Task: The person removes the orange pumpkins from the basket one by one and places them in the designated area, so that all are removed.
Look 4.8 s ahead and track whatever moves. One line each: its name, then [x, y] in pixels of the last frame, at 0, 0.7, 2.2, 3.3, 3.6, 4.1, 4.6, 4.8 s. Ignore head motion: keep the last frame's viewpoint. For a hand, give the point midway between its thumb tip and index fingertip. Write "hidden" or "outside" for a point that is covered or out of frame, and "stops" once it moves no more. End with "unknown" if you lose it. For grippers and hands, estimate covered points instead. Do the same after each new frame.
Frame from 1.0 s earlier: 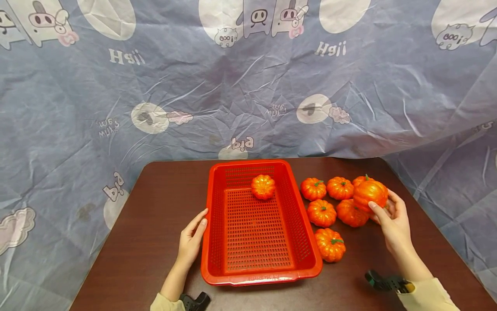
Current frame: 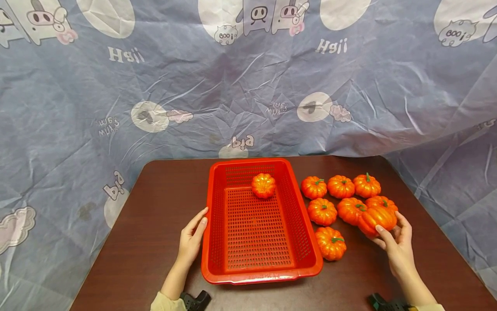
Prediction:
orange toy pumpkin: [377, 221] [372, 232] [366, 242] stops
right hand: [392, 220] [387, 236] [378, 231] [308, 172] [289, 168] [268, 167] [267, 172] [268, 173]

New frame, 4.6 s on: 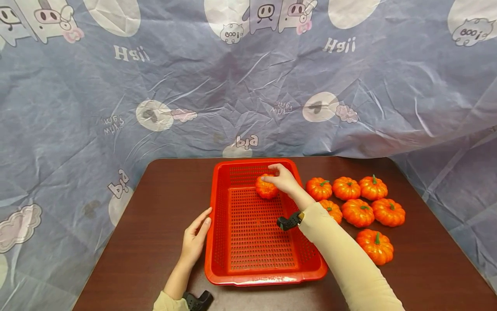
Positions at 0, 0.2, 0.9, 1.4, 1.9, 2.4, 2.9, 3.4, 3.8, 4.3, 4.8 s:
orange toy pumpkin: [267, 187] [267, 187] [267, 186] [266, 187] [268, 177] [290, 168] [323, 174] [365, 188] [392, 204] [413, 225] [417, 237]
right hand: [271, 172] [273, 174] [276, 179] [274, 179] [276, 172] [299, 164] [334, 171] [377, 188] [405, 204] [423, 227] [426, 240]

